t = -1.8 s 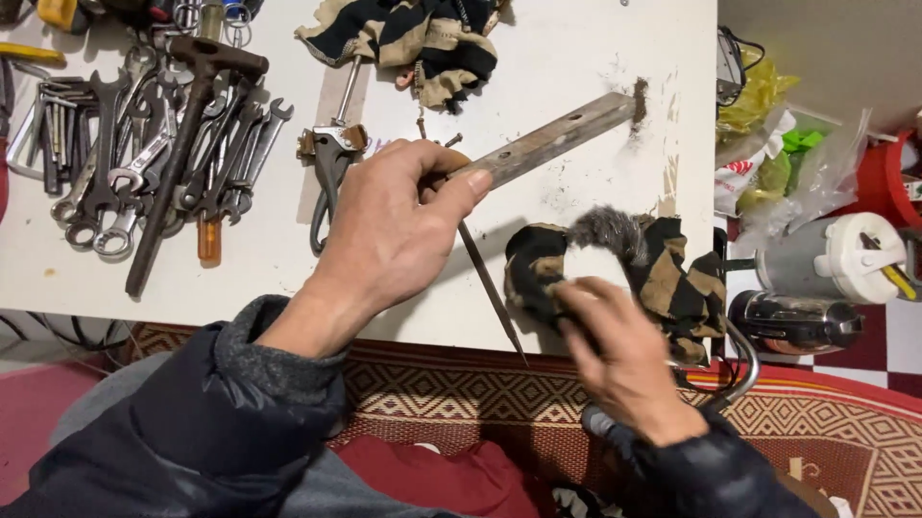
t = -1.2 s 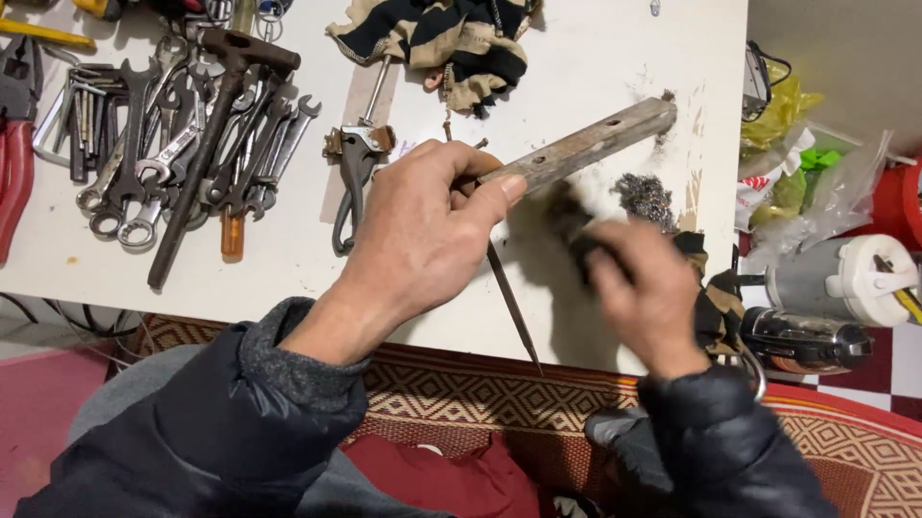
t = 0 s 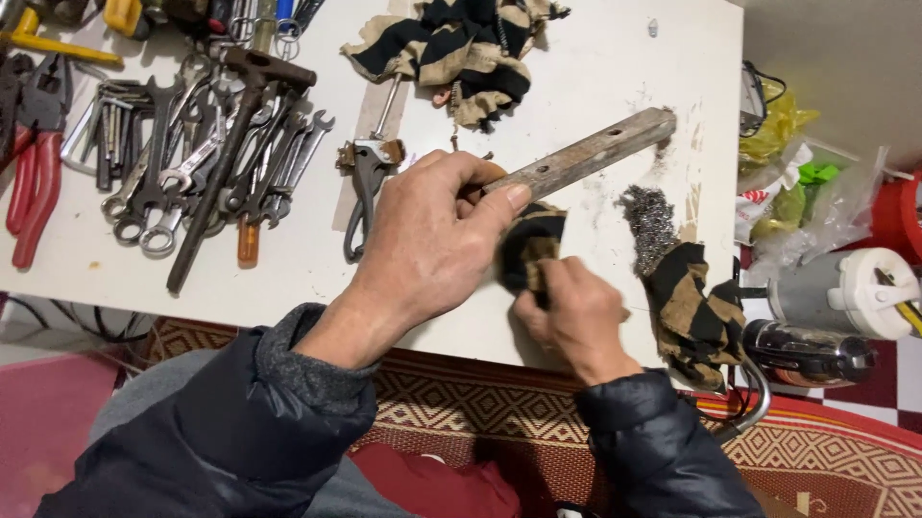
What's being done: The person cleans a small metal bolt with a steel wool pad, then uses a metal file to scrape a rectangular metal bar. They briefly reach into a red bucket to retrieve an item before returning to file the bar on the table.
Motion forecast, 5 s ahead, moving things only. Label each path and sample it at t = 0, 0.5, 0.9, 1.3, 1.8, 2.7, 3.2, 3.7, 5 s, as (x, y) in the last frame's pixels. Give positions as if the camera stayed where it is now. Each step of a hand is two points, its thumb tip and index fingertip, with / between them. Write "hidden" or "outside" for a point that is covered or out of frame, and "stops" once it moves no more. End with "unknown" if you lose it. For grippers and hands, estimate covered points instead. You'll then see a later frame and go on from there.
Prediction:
flat metal bar with two holes: (576, 160) (586, 151) (585, 147) (577, 139) (577, 138) (525, 214) (511, 241) (514, 244) (527, 243)
small black and tan rag: (534, 250) (628, 237) (477, 315) (573, 188) (522, 224) (610, 273) (692, 227) stops
left hand: (521, 186)/(502, 193) (523, 183)/(509, 189) (523, 177)/(506, 189) (508, 169)/(498, 181) (509, 171)/(497, 170) (492, 234)/(469, 222) (473, 259)/(464, 246) (467, 273)/(460, 254) (428, 199)/(442, 204)
right hand: (535, 287)/(551, 273) (634, 270)/(655, 268) (499, 330)/(499, 317) (572, 208)/(577, 199) (528, 251)/(533, 242) (644, 310)/(644, 286) (644, 279)/(674, 254) (608, 297)/(622, 265) (626, 298)/(611, 277)

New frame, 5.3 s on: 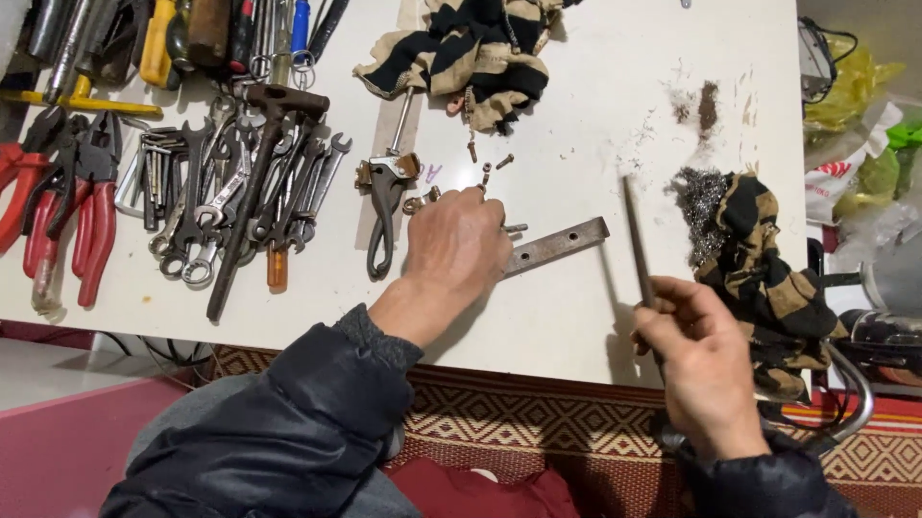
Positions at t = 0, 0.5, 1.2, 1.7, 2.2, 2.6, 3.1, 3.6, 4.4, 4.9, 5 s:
long metal file: (644, 276) (580, 302) (587, 285) (570, 296) (564, 303) (563, 293) (560, 294) (563, 292) (563, 297) stops
small silver metal bolt: (513, 229) (530, 260) (535, 256) (528, 258) (534, 257) stops
left hand: (486, 228)/(479, 245) (516, 263)/(505, 268) (528, 259)/(520, 255) (528, 260)/(516, 259) (527, 261)/(513, 261) (526, 260)/(514, 262) stops
right hand: (639, 315)/(647, 283) (582, 344)/(587, 308) (587, 334)/(588, 299) (574, 345)/(576, 307) (576, 352)/(574, 310) (581, 347)/(576, 305) stops

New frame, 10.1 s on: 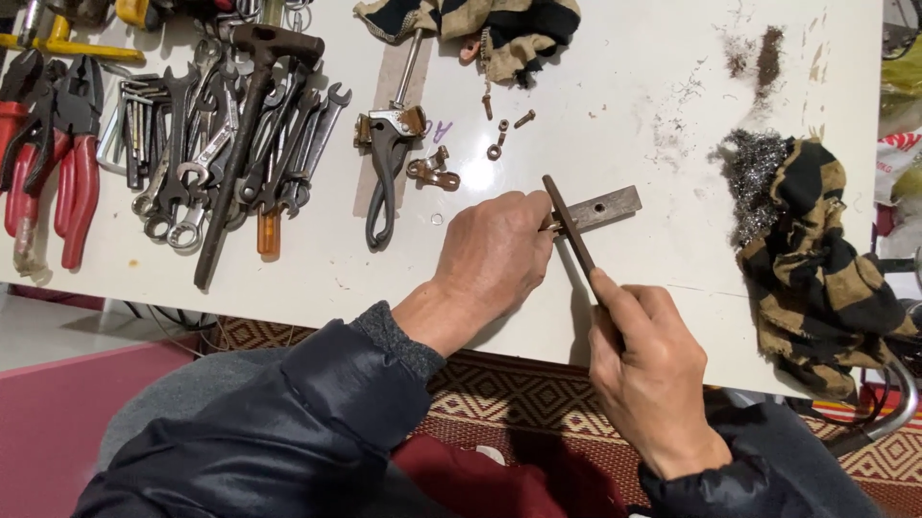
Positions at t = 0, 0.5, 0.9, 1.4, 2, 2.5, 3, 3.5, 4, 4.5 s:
left hand: (544, 230)/(533, 232) (542, 226)/(532, 237) (542, 225)/(530, 233) (521, 232)/(526, 251) (516, 231)/(524, 249) (531, 226)/(526, 241) (536, 220)/(526, 238) stops

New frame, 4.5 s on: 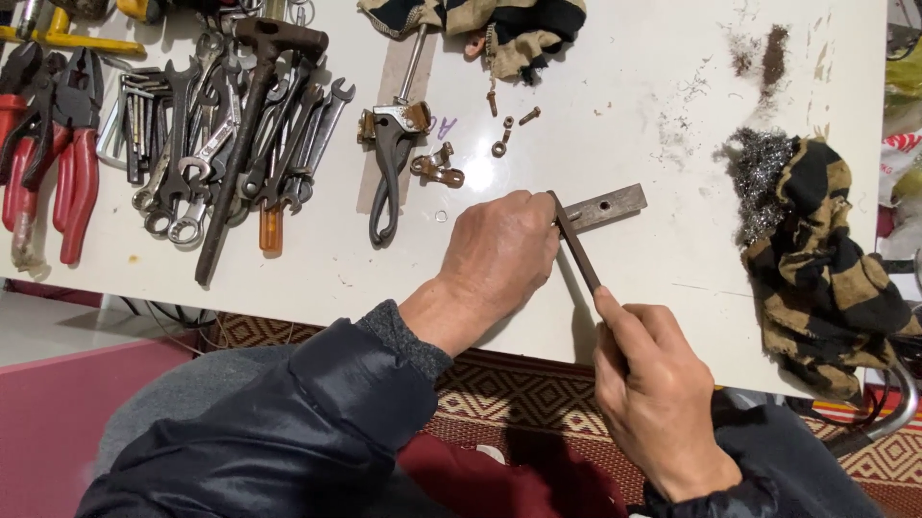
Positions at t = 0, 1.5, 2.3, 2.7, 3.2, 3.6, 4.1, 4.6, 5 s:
long metal file: (589, 275) (591, 265) (607, 266) (594, 270) (592, 281) (594, 282) (597, 285) (599, 276) (599, 276)
right hand: (601, 326)/(601, 290) (606, 322)/(603, 284) (621, 331)/(620, 287) (608, 327)/(604, 289) (610, 334)/(603, 299) (614, 340)/(610, 299) (614, 338)/(612, 300) (609, 329)/(611, 297) (611, 331)/(612, 298)

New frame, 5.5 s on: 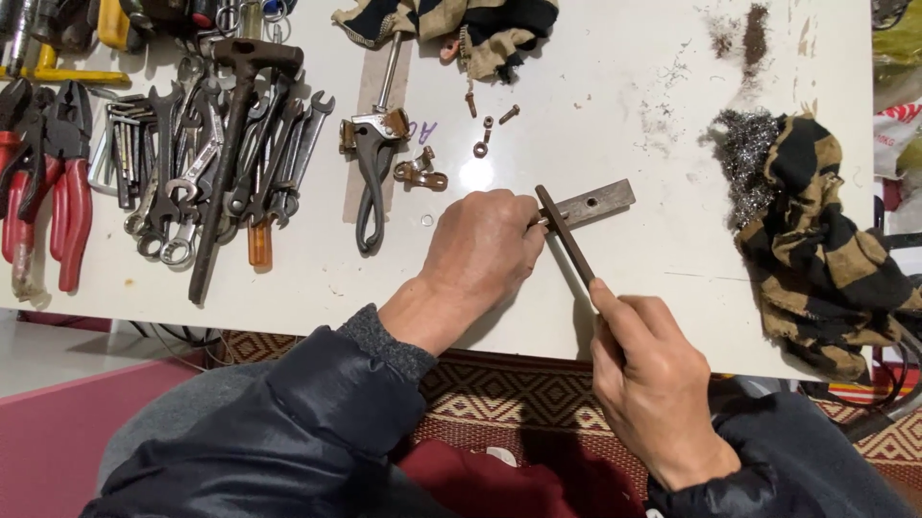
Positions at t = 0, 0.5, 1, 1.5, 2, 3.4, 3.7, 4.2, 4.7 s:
long metal file: (582, 266) (583, 279) (585, 282) (581, 269) (585, 271) (590, 279) (584, 288) (588, 279) (588, 275)

